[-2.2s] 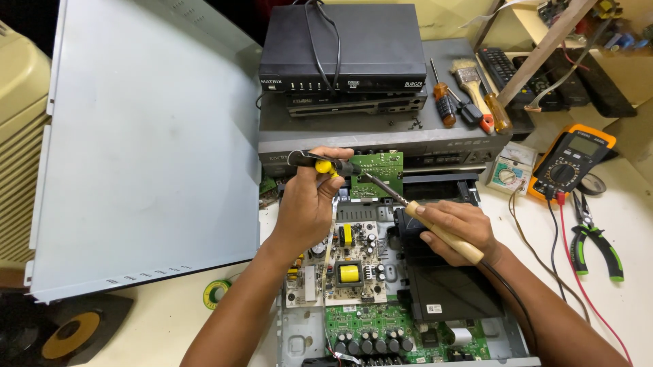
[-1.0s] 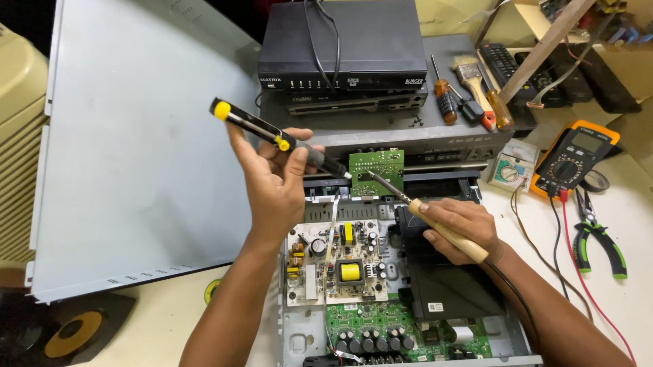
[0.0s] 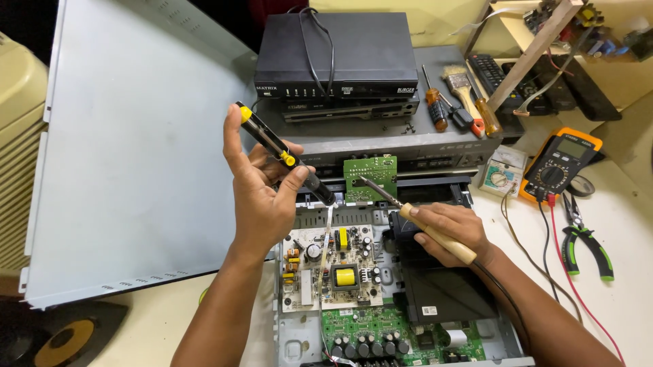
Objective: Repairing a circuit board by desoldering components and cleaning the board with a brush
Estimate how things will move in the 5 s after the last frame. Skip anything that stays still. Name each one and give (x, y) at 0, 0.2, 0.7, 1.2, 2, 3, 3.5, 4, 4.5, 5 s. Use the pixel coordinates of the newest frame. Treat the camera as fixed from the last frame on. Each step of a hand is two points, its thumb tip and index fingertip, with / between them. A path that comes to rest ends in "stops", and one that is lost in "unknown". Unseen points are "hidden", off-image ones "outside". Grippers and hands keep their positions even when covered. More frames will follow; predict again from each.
black and yellow desoldering pump: (288, 158) (291, 159) (289, 155) (292, 159) (327, 174) (329, 178) (291, 156) (301, 160) stops
left hand: (301, 167)/(234, 113) (302, 169)/(243, 113) (301, 165)/(253, 125) (303, 164)/(272, 125) (339, 182)/(336, 167) (351, 186)/(353, 174) (303, 165)/(262, 123) (314, 171)/(285, 138) (313, 170)/(250, 122) (314, 171)/(259, 123)

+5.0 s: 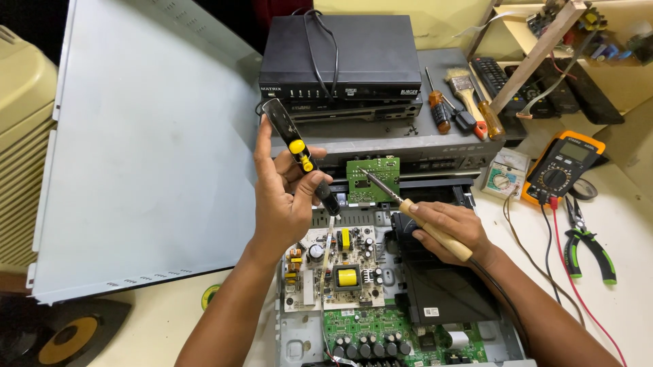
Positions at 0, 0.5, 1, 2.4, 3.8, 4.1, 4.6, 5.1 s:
black and yellow desoldering pump: (303, 159) (308, 158) (306, 158) (299, 157) (352, 189) (313, 159) (328, 167) (316, 158)
soldering iron with wooden handle: (415, 214) (416, 214) (416, 214) (416, 214) (429, 216) stops
left hand: (317, 171)/(264, 123) (320, 171)/(312, 142) (320, 170)/(314, 150) (308, 171)/(319, 156) (362, 194)/(368, 175) (323, 172)/(333, 153) (340, 178)/(346, 160) (332, 167)/(296, 126)
right hand: (416, 228)/(411, 208) (416, 229)/(411, 208) (416, 230)/(411, 208) (416, 230)/(410, 208) (427, 233)/(424, 210) stops

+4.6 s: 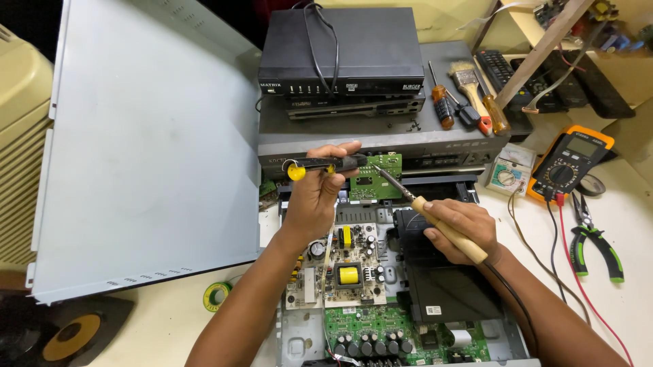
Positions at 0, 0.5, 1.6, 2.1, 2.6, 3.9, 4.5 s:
black and yellow desoldering pump: (328, 165) (315, 156) (312, 156) (319, 157) (318, 157) (345, 177) (368, 204)
left hand: (340, 176)/(346, 158) (331, 165)/(295, 123) (322, 160)/(312, 133) (326, 161)/(328, 149) (323, 159)/(328, 148) (361, 183)/(362, 166) (373, 194)/(385, 184)

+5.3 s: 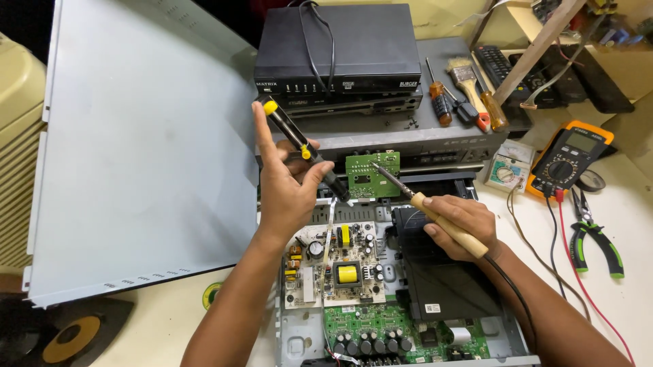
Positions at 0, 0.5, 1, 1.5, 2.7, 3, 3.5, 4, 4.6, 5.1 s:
black and yellow desoldering pump: (306, 152) (305, 151) (297, 154) (314, 162) (343, 187) (378, 211) (300, 153) (308, 163) (302, 161) (305, 156)
left hand: (325, 161)/(252, 110) (322, 161)/(296, 132) (313, 154)/(300, 146) (327, 162)/(321, 154) (366, 190)/(355, 174) (378, 202)/(385, 191) (314, 159)/(255, 116) (325, 180)/(264, 113) (312, 170)/(303, 149) (318, 169)/(314, 140)

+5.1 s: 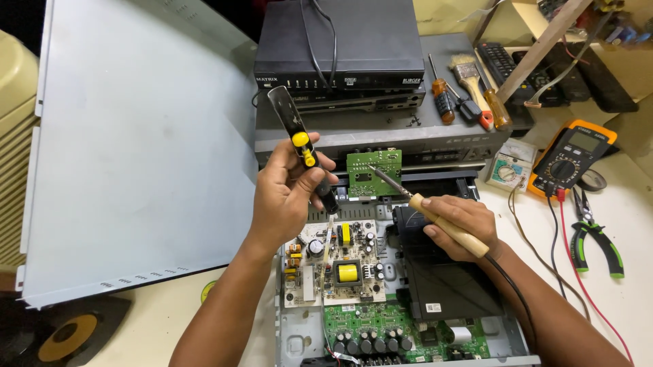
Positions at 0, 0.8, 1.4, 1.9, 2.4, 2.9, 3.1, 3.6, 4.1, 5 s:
black and yellow desoldering pump: (306, 154) (305, 158) (307, 159) (310, 159) (311, 159) (306, 157) (306, 157) (308, 157) (322, 163) (345, 180)
left hand: (320, 167)/(315, 138) (307, 171)/(320, 150) (311, 172)/(325, 156) (314, 172)/(326, 157) (315, 173)/(327, 159) (315, 169)/(323, 157) (315, 169)/(323, 157) (322, 170)/(326, 154) (335, 172)/(337, 153) (356, 187)/(361, 167)

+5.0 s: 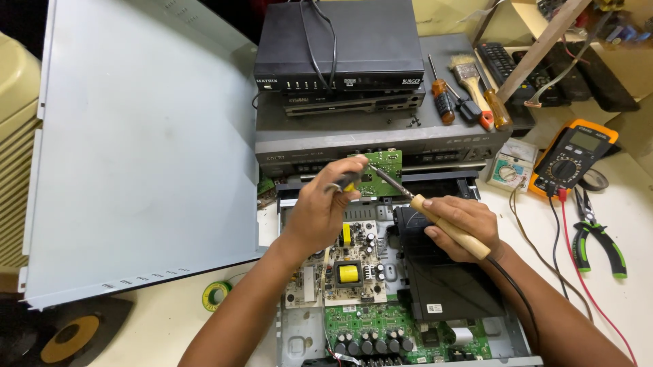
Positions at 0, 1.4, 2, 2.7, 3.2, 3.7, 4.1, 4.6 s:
black and yellow desoldering pump: (345, 181) (275, 148) (295, 152) (303, 152) (317, 160) (331, 166) (329, 166) (357, 180)
left hand: (357, 188)/(361, 168) (292, 162)/(252, 126) (309, 167)/(248, 116) (303, 158)/(313, 141) (327, 169)/(330, 150) (341, 176)/(344, 158) (340, 176)/(345, 158) (359, 181)/(369, 164)

